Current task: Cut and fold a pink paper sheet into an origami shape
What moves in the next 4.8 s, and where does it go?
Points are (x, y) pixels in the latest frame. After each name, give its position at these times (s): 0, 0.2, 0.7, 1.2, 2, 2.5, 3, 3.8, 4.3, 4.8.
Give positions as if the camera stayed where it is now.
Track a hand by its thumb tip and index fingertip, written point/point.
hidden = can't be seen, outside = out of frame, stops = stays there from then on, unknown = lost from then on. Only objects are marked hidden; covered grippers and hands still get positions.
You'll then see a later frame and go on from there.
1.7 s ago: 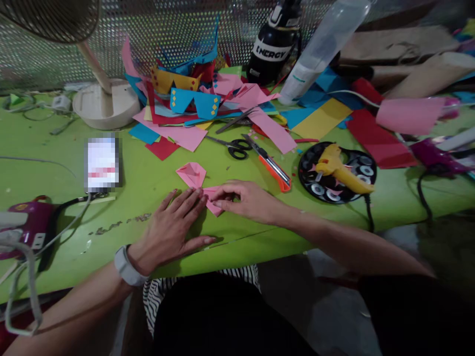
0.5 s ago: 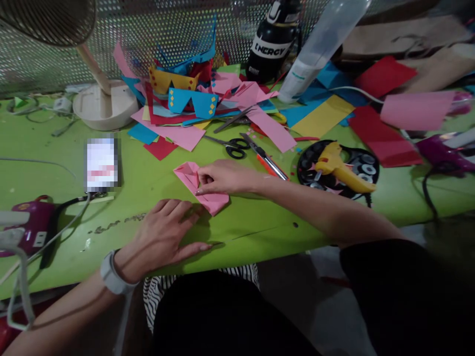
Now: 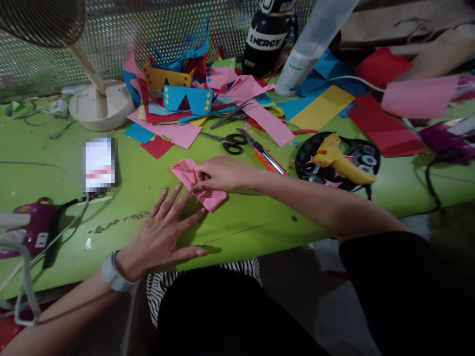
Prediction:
left hand: (205, 255)/(208, 210) (207, 258)/(213, 209) (206, 259)/(214, 211) (206, 262)/(213, 214) (214, 260)/(221, 202) (215, 266)/(221, 203) (215, 271)/(219, 203) (215, 268)/(219, 203) (217, 267)/(223, 205) (214, 269)/(225, 210)
right hand: (193, 190)/(203, 187) (197, 188)/(203, 187) (198, 187)/(203, 185) (198, 187)/(204, 187) (195, 189)/(204, 186) (195, 189)/(203, 185) (195, 190)/(203, 187) (190, 189)/(203, 185) (220, 194)/(225, 196) (218, 194)/(227, 198)

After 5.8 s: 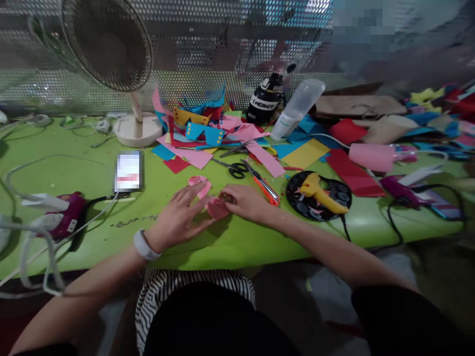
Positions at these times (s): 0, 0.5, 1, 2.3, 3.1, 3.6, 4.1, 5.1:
folded pink paper: (209, 198) (207, 181) (195, 158) (194, 156) (191, 177) (193, 182) (185, 166) (189, 181)
left hand: (215, 224)/(216, 196) (207, 178)/(212, 195) (184, 171)/(189, 166) (165, 165)/(166, 144) (167, 165)/(173, 150) (179, 163)/(180, 171) (180, 166)/(180, 161) (189, 178)/(183, 172)
right hand: (222, 203)/(221, 200) (214, 191)/(213, 192) (212, 167)/(211, 147) (224, 166)/(224, 140) (206, 181)/(207, 183) (195, 189)/(195, 182) (196, 209)/(192, 209) (249, 169)/(245, 164)

